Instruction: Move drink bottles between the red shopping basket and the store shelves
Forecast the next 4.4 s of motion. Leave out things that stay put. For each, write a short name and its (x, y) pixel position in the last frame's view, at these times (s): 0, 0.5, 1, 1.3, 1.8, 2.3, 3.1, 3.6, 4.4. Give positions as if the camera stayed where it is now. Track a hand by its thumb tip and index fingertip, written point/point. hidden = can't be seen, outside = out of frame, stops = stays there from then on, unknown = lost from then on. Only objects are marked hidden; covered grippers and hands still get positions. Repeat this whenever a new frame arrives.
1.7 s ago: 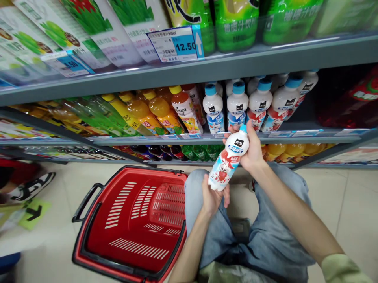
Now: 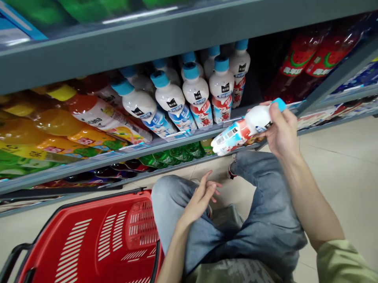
white bottle with red label and blue cap: (247, 128) (290, 106) (285, 97) (272, 96) (255, 90) (243, 85) stops
left hand: (215, 184)/(213, 171) (219, 183)/(217, 171) (221, 187)/(219, 173) (220, 188)/(219, 175) (221, 191)/(220, 176) (223, 192)/(222, 181) stops
right hand: (271, 104)/(261, 107) (341, 93)/(315, 91) (325, 86)/(313, 81) (292, 85)/(289, 76) (260, 70)/(267, 63) (247, 69)/(249, 60) (236, 98)/(246, 83) stops

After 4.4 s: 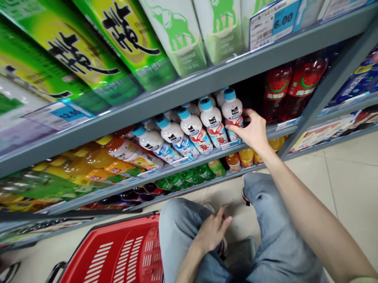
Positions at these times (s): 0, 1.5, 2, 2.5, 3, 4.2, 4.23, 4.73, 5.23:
white bottle with red label and blue cap: (233, 115) (239, 114) (240, 117) (238, 117) (240, 113) (241, 112) (240, 112) (241, 114) (226, 121)
Tropicana juice bottle with yellow cap: (131, 153) (131, 153) (129, 152) (141, 142) (143, 143) (134, 150) stops
left hand: (231, 217)/(229, 206) (169, 157)/(154, 147) (141, 167)/(128, 164) (149, 164)/(133, 159) (149, 161)/(135, 158) (147, 165)/(133, 162) (150, 165)/(136, 161) (173, 155)/(154, 148) (171, 156)/(149, 149)
right hand: (227, 125)/(238, 113) (225, 142)/(239, 125) (228, 145)/(241, 125) (230, 147)/(243, 127) (228, 146)/(240, 127) (230, 140)/(242, 121) (230, 140)/(242, 121) (231, 141)/(243, 122) (156, 193)/(152, 171)

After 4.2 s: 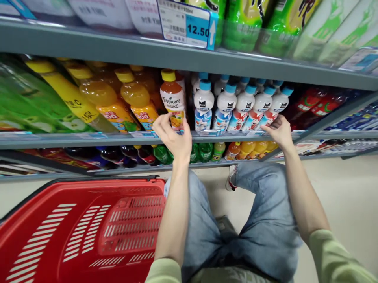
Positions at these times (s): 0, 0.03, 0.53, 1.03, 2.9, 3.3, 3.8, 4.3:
left hand: (188, 121)/(172, 112) (192, 122)/(177, 112) (211, 121)/(194, 108) (211, 121)/(191, 107) (208, 118)/(198, 102) (214, 128)/(206, 111) (226, 126)/(218, 110) (226, 130)/(219, 114)
right hand: (260, 127)/(270, 117) (260, 127)/(270, 116) (260, 128)/(271, 117) (227, 142)/(230, 121) unknown

